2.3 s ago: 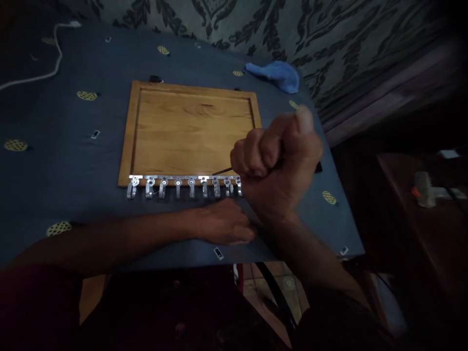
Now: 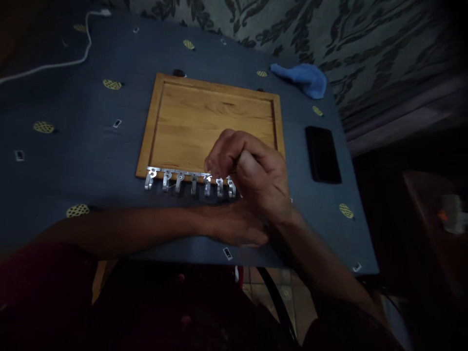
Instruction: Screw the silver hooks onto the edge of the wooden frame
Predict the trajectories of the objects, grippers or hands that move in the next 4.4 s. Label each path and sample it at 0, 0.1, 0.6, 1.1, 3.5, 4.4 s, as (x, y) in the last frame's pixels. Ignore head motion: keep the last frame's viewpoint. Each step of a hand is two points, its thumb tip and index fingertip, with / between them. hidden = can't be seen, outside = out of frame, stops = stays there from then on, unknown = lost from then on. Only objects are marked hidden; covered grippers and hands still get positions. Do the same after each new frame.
yellow and black screwdriver: (233, 165) (232, 164) (224, 166) (217, 168) hidden hidden
left hand: (263, 237)/(259, 244) (261, 238)/(253, 245) (258, 243)/(247, 241) stops

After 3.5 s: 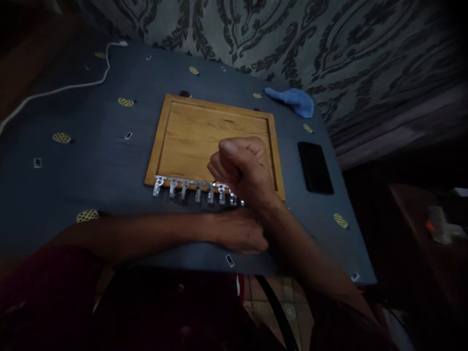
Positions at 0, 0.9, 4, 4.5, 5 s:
yellow and black screwdriver: hidden hidden (231, 177) (253, 173) (268, 187)
right hand: (221, 137)/(241, 173) (197, 162)/(230, 184) (240, 131)/(236, 137) (282, 123)/(277, 129) (316, 146)/(314, 151)

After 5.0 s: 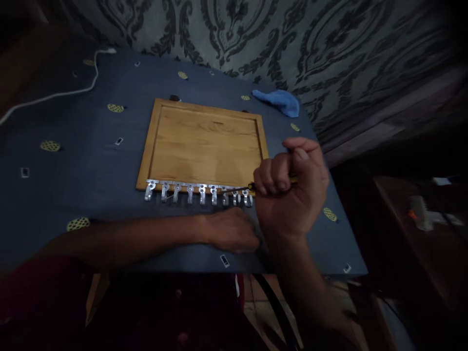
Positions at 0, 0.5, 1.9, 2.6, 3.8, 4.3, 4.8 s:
yellow and black screwdriver: (259, 185) (283, 210) (205, 122) stops
black smartphone: (305, 162) (305, 162) (324, 167) (198, 186) outside outside outside
right hand: (294, 144)/(292, 149) (429, 199)/(401, 192) (340, 169)/(322, 164) (235, 197)/(214, 195) outside unknown

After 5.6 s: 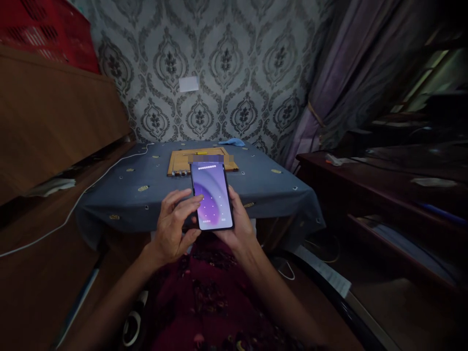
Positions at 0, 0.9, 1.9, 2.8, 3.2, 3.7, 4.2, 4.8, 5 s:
black smartphone: (211, 196) (206, 202) (215, 198) (213, 203) (213, 202) (213, 203) (213, 205) (210, 207) (210, 207)
left hand: (199, 230)/(202, 205) (203, 235)/(209, 207) (211, 233)/(203, 211) (222, 253)/(220, 235) (209, 246)/(209, 228) (199, 233)/(202, 220) (198, 230)/(200, 216) (191, 222)/(193, 208) (192, 222)/(193, 208)
right hand: (222, 186)/(208, 186) (219, 192)/(209, 192) (228, 188)/(209, 188) (226, 197)/(206, 196) (226, 196)/(207, 196) (227, 195)/(207, 197) (226, 197)/(206, 198) (226, 196)/(198, 202) (225, 197)/(198, 202)

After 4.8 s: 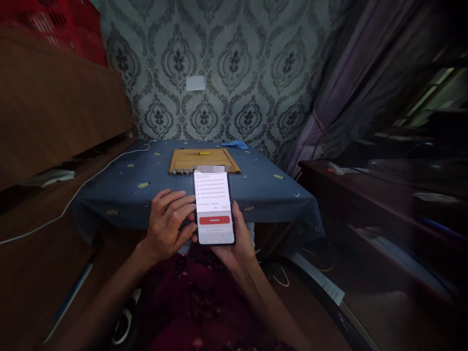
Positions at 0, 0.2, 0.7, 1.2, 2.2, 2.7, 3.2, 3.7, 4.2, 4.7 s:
left hand: (193, 222)/(197, 208) (194, 222)/(197, 208) (194, 223)/(197, 208) (195, 224)/(198, 208) (221, 252)/(225, 225) (199, 236)/(205, 219) (208, 240)/(199, 208) (219, 248)/(199, 204) (220, 251)/(201, 208) (220, 244)/(201, 207)
right hand: (230, 198)/(201, 202) (229, 199)/(201, 202) (229, 199)/(199, 202) (229, 200)/(201, 202) (227, 202)/(209, 201) (232, 198)/(205, 201) (233, 197)/(203, 200) (235, 199)/(202, 201) (234, 205)/(200, 211) (235, 203)/(199, 207)

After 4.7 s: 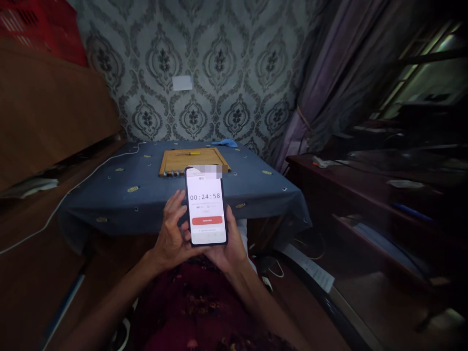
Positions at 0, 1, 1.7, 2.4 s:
black smartphone: (205, 206) (199, 199) (201, 200) (205, 205)
left hand: (211, 244)/(189, 209) (190, 240)/(162, 202) (149, 279)/(167, 272) (197, 302)/(220, 293)
right hand: (223, 203)/(188, 209) (214, 195)/(183, 199) (217, 200)/(187, 205) (223, 201)/(188, 208)

